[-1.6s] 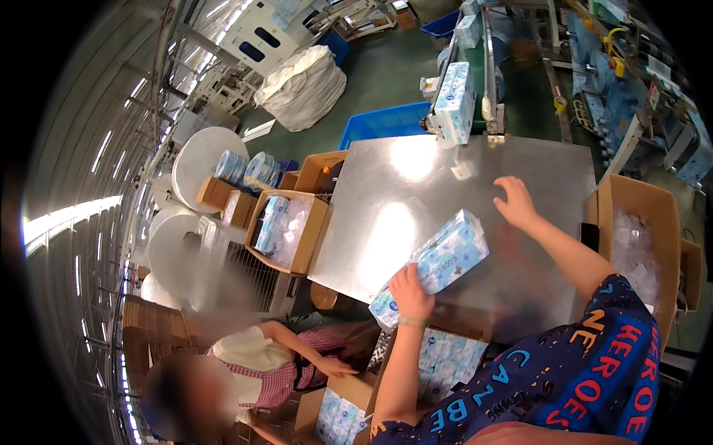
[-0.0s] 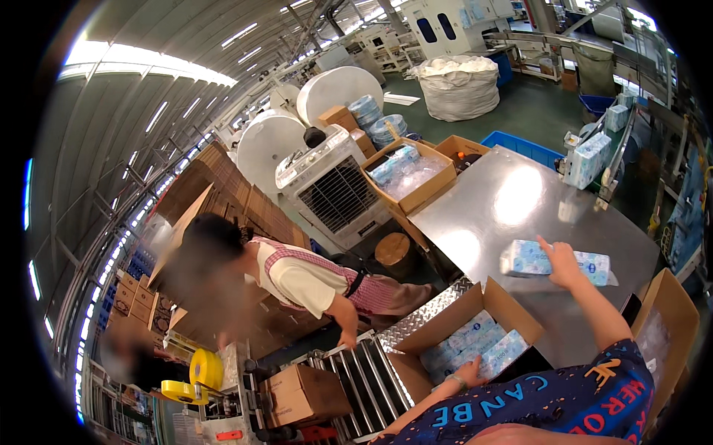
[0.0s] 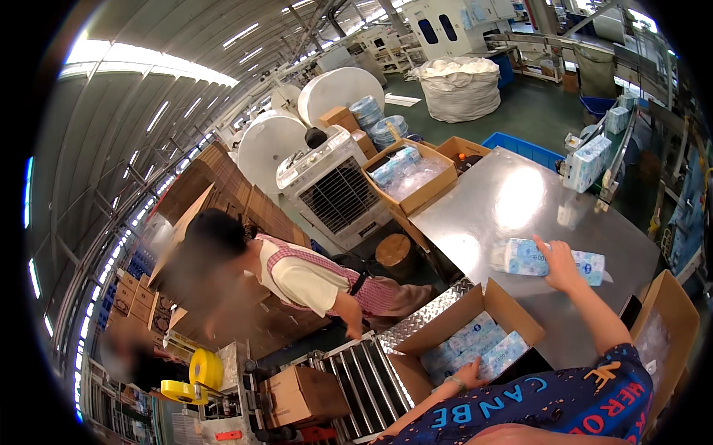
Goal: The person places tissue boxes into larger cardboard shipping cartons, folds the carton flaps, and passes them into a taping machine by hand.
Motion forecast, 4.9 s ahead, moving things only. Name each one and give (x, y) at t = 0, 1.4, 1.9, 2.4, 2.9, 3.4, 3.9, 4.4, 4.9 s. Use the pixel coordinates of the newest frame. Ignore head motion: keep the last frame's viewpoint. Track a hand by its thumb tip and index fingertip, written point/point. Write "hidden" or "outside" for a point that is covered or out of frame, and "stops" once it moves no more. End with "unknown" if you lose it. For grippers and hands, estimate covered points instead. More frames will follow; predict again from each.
blue floral tissue pack: (499, 357) (492, 364) (492, 364) (492, 364) (492, 364) (492, 364) (492, 364) (492, 364) (480, 375)
blue floral tissue pack: (554, 263) (469, 351) (475, 349) (478, 348) (472, 352) (472, 352) (472, 352) (472, 352) (466, 356)
blue floral tissue pack: (588, 162) (564, 212) (577, 266) (501, 271) (451, 330) (454, 334) (460, 333) (460, 333) (452, 336)
left hand: (485, 382)/(478, 356) (475, 365)/(458, 346) (468, 366)/(454, 350) (466, 372)/(447, 355) (455, 378)/(434, 361) (451, 376)/(428, 358) (455, 388)/(434, 366) (456, 389)/(436, 365) (417, 394)/(398, 393)
right hand: (545, 276)/(537, 239) (552, 237)/(559, 224) (559, 272)/(564, 235) (532, 290)/(541, 256) (467, 343)/(448, 340) (471, 344)/(468, 331) (484, 321)/(470, 307) (508, 320)/(509, 309) (513, 318)/(512, 315)

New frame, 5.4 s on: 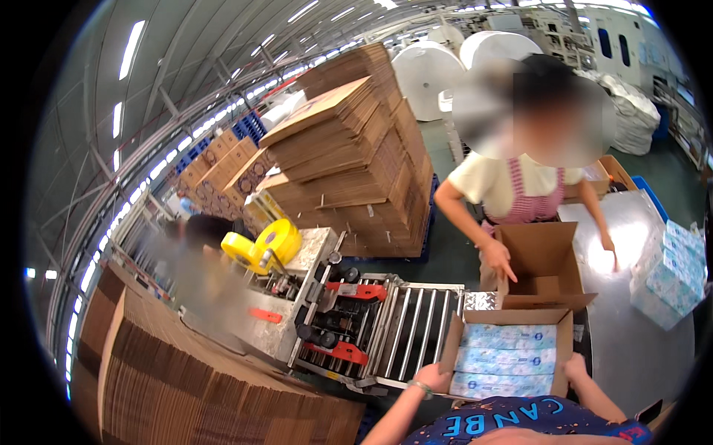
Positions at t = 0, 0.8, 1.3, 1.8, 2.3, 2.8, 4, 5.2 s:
blue floral tissue pack: (506, 360) (444, 340) hidden hidden hidden hidden hidden hidden
brown cardboard carton: (507, 356) (450, 351) (454, 360) (447, 346) (389, 312) (350, 303) (339, 314) hidden
brown cardboard carton: hidden hidden hidden hidden hidden hidden (120, 347) (504, 346)
left hand: (452, 372)/(445, 368) (432, 369)/(425, 340) (446, 344)/(435, 335) (455, 362)/(445, 342) (400, 324)/(391, 308) (341, 335)/(335, 324) (161, 282)/(143, 294) (485, 325)/(464, 316)
right hand: (562, 364)/(562, 356) (461, 363)/(467, 338) (477, 374)/(500, 343) (491, 352)/(503, 350) (436, 315)/(448, 308) (404, 304)/(409, 308) (473, 363)/(475, 364) (553, 363)/(546, 353)

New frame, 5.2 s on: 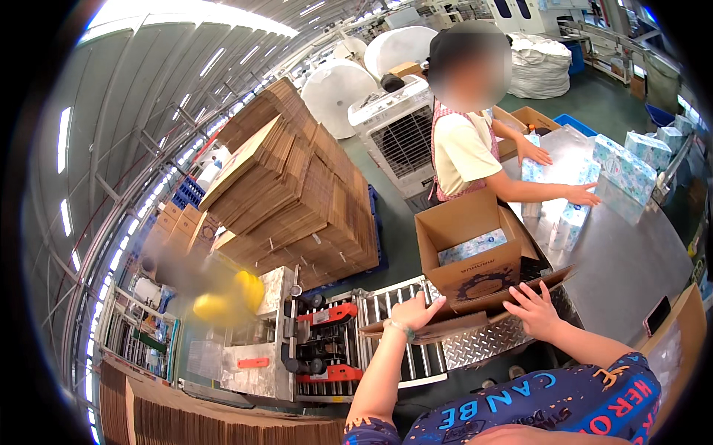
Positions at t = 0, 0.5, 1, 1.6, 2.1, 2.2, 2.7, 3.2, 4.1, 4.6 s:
brown cardboard carton: (468, 315) (491, 307) (523, 307) (526, 303) (456, 338) (446, 339) (527, 283) (509, 297) (515, 301) (515, 301)
blue floral tissue pack: hidden hidden hidden hidden hidden hidden hidden hidden (643, 162) (623, 174)
left hand: (441, 302)/(420, 302) (414, 309)/(404, 307) (506, 368)/(502, 324) (526, 326)/(511, 290) (369, 364)/(385, 367) (364, 362)/(384, 360) (489, 306)/(478, 301) (446, 333)/(447, 335) (506, 296)/(506, 275) (514, 299)/(514, 287)
right hand: (523, 313)/(511, 306) (558, 315)/(558, 317) (532, 320)/(525, 322) (539, 303)/(523, 294) (515, 317)/(517, 312) (502, 320)/(495, 318) (494, 350)/(491, 339) (566, 281)/(567, 259) (640, 183)/(646, 173) (628, 188)/(632, 164)

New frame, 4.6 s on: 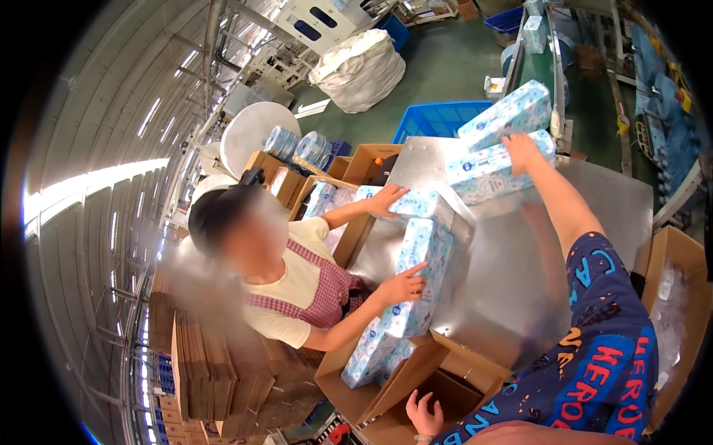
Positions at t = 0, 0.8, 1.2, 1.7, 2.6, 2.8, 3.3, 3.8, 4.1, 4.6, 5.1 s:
blue floral tissue pack: (499, 164) (510, 310) (512, 326) (430, 352) (491, 394) (491, 393) (491, 393) hidden hidden hidden hidden
blue floral tissue pack: (506, 116) (499, 149) (493, 160) (555, 254) (458, 394) (466, 383) (466, 383) (466, 383) (466, 383) (466, 383) hidden
blue floral tissue pack: (535, 33) (535, 33) (535, 33) (535, 33) (535, 33) (535, 33) (492, 211) (447, 308) (440, 336) (330, 433) (469, 416)
blue floral tissue pack: hidden (506, 149) (506, 149) (506, 149) (506, 149) (506, 149) (506, 149) (506, 149) (515, 205) (498, 340) outside
left hand: (438, 402)/(431, 394) (498, 336)/(492, 303) (491, 342)/(499, 312) (422, 396)/(387, 382) (485, 417)/(482, 401) (468, 414)/(460, 401) (436, 390)/(435, 383) (452, 313)/(440, 278) (435, 324)/(433, 300) (402, 418)/(357, 402) (488, 414)/(476, 391)
right hand: (515, 174)/(504, 140) (519, 162)/(523, 121) (526, 172)/(520, 134) (561, 260)/(555, 204) (473, 386)/(447, 392) (477, 382)/(477, 373) (502, 193)/(479, 174) (460, 224)/(455, 198) (493, 210)/(504, 196) (516, 295)/(506, 256) (430, 421)/(387, 428)

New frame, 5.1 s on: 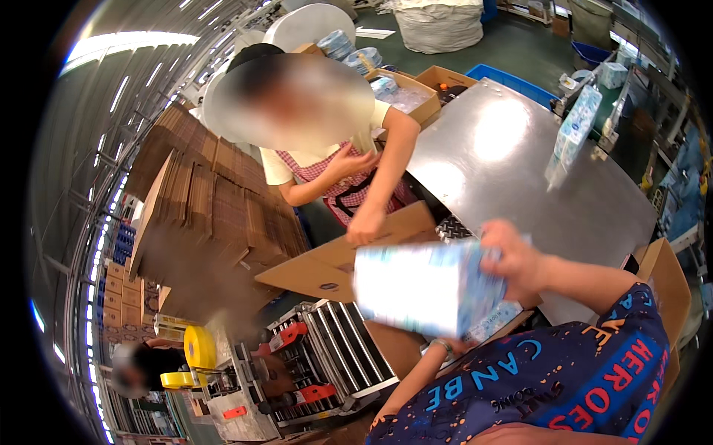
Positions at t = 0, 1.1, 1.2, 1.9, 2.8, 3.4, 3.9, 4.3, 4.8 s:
blue floral tissue pack: (429, 287) (452, 292) (452, 290) (454, 289) (456, 287) hidden hidden hidden hidden
blue floral tissue pack: (577, 126) (577, 126) (577, 126) (577, 126) (577, 126) (582, 143) (555, 201) (555, 210) (474, 256)
blue floral tissue pack with loose wrapper: (612, 75) (612, 75) (612, 75) (612, 75) (612, 75) (612, 75) (592, 96) (599, 133) (611, 208)
left hand: (474, 348)/(467, 320) (471, 316)/(462, 296) (472, 311)/(464, 301) (471, 308)/(465, 302) (453, 295)/(447, 295) (497, 241)/(496, 234) (518, 237)/(527, 197) (516, 233)/(539, 214) (460, 312)/(430, 277)
right hand: (485, 291)/(471, 266) (657, 296)/(657, 298) (652, 317)/(651, 319) unknown

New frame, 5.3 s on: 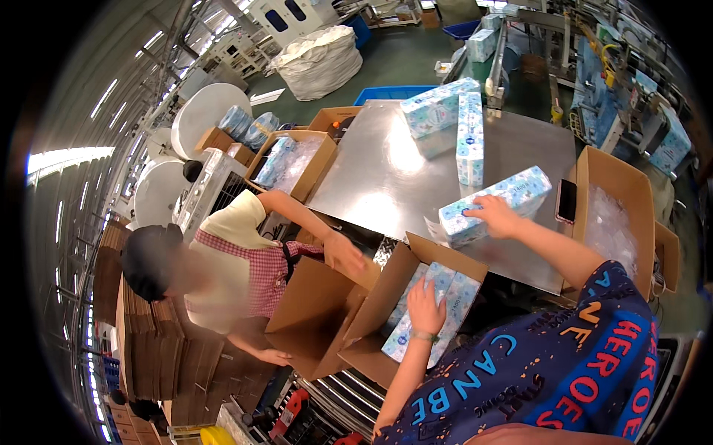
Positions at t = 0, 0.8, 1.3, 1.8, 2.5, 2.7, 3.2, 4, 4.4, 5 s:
blue floral tissue pack with loose wrapper: (495, 205) (488, 209) (490, 227) (485, 225) (451, 210) (458, 139) (363, 79) hidden hidden hidden
blue floral tissue pack: (481, 44) (481, 44) (481, 44) (481, 44) (481, 44) (481, 44) (481, 44) (439, 124) (232, 373) (362, 343)
left hand: (442, 300)/(430, 279) (469, 248)/(462, 227) (471, 245)/(476, 242) (453, 236)/(454, 235) (380, 236)/(376, 241) (412, 200)/(392, 194) (420, 294)/(417, 292) (429, 321)/(408, 310) (439, 313)/(413, 297) (416, 324)/(391, 317)
right hand: (489, 223)/(467, 211) (530, 186)/(522, 176) (504, 196)/(510, 200) (506, 192)/(509, 203) (448, 165)/(444, 184) (439, 56)/(429, 72) (440, 181)/(441, 179) (448, 170)/(435, 136) (433, 287)/(396, 273) (422, 285)/(410, 264)

